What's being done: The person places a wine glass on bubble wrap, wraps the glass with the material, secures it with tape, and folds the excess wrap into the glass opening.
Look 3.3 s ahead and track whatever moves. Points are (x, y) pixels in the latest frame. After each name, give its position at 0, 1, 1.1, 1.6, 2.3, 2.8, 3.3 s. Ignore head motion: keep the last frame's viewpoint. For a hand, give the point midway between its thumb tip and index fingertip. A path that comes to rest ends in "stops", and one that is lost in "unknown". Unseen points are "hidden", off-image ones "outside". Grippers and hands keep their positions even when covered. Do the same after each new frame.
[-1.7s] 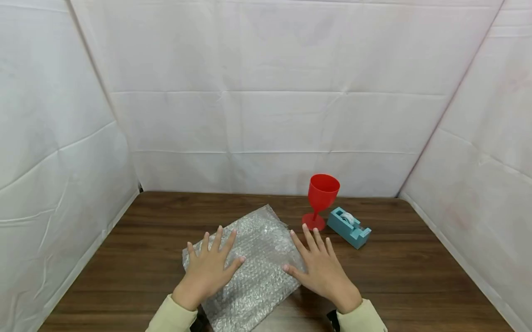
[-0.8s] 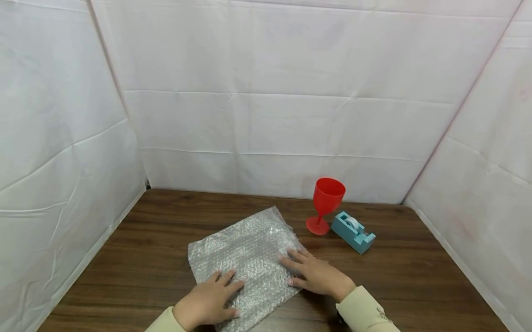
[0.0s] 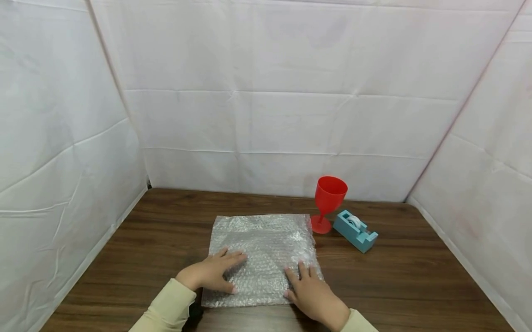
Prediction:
clear bubble wrap sheet: (263, 257) (279, 247) stops
red plastic wine glass: (327, 204) (327, 204) (327, 204) (327, 204) (325, 198) (326, 198) (328, 191)
left hand: (245, 270) (261, 255) (268, 247) (302, 202) (311, 187) (316, 188) (315, 184)
right hand: (286, 277) (304, 249) (312, 236) (341, 199) (340, 188) (337, 189) (339, 184)

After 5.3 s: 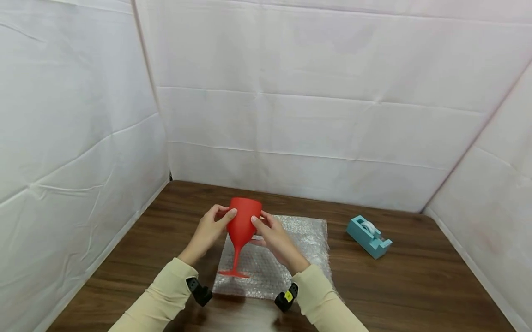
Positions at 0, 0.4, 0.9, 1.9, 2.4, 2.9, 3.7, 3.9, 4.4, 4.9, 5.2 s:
red plastic wine glass: (240, 234) (235, 238) (234, 240) (236, 241) (238, 241) (241, 242) (247, 243) (248, 244) (250, 244) (254, 244) (256, 244)
left hand: (238, 210) (232, 215) (232, 217) (232, 221) (233, 221) (237, 221) (241, 218) (241, 217) (241, 218) (246, 222) (250, 223)
right hand: (256, 213) (249, 218) (248, 221) (255, 222) (257, 222) (259, 223) (260, 226) (263, 225) (268, 225) (272, 227) (274, 228)

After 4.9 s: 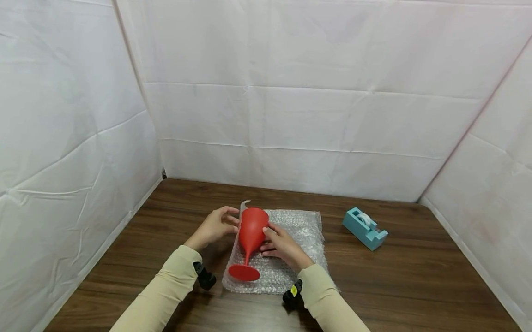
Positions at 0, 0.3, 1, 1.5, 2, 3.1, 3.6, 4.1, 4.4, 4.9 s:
red plastic wine glass: (250, 241) (253, 241) (258, 241) (262, 241) (263, 241) (267, 241) (269, 241) (271, 241) stops
left hand: (242, 219) (245, 219) (251, 219) (253, 220) (256, 221) (260, 222) (264, 222) (267, 221) (269, 221) (272, 221)
right hand: (268, 223) (270, 225) (274, 226) (274, 227) (276, 228) (279, 228) (283, 228) stops

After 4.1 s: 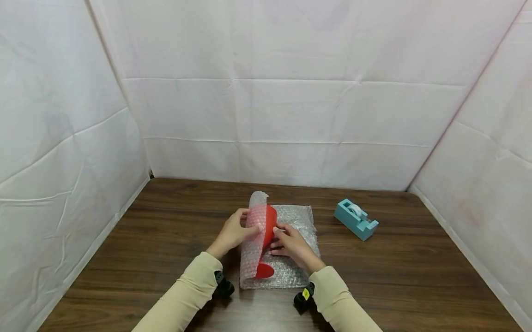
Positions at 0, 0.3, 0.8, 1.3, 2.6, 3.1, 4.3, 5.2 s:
clear bubble wrap sheet: (273, 255) (272, 253) (271, 251) (271, 249) (278, 246) (279, 247) (282, 246) (286, 246)
red plastic wine glass: (263, 237) (265, 237) (266, 237) (268, 238) (273, 237) (274, 237) (277, 237) (281, 238)
left hand: (258, 217) (261, 218) (264, 217) (267, 216) (272, 214) (274, 214) (277, 215) (279, 218)
right hand: (276, 224) (275, 224) (277, 225) (280, 224) (288, 228) (290, 228) (289, 231) (297, 228)

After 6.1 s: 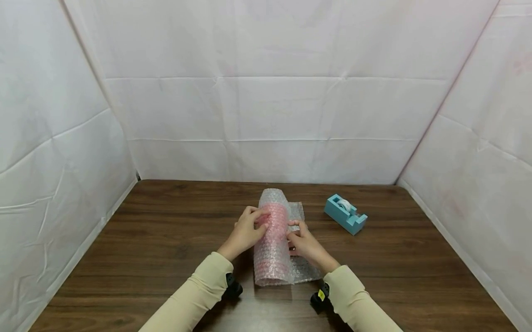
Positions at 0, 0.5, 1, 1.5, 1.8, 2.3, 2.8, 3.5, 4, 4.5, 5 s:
clear bubble wrap sheet: (278, 243) (281, 242) (282, 242) (285, 241) (286, 240) (288, 240) (290, 240) (290, 239) stops
red plastic wine glass: (274, 236) (276, 236) (277, 235) (281, 234) (283, 235) (285, 235) (286, 234) (288, 235) stops
left hand: (271, 217) (274, 216) (276, 216) (281, 216) (282, 216) (284, 219) (285, 219) (284, 220) (289, 221) stops
right hand: (289, 227) (290, 228) (291, 226) (294, 227) (295, 228) (299, 226) (300, 224) (303, 226) (305, 229) (306, 230) (307, 233)

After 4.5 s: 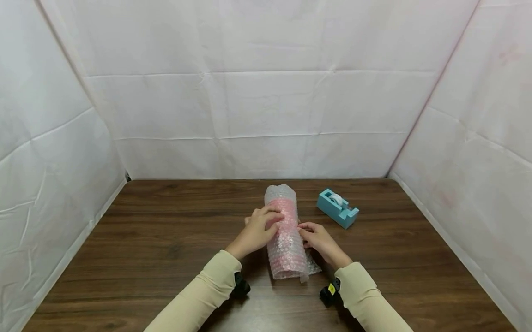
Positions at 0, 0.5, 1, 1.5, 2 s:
clear bubble wrap sheet: (287, 236) (287, 236) (285, 236) (282, 236) (272, 235)
red plastic wine glass: (285, 231) (284, 232) (282, 231) (279, 231) (268, 230)
left hand: (284, 219) (284, 219) (283, 219) (277, 217) (262, 208)
right hand: (299, 226) (299, 229) (297, 228) (295, 226) (287, 222)

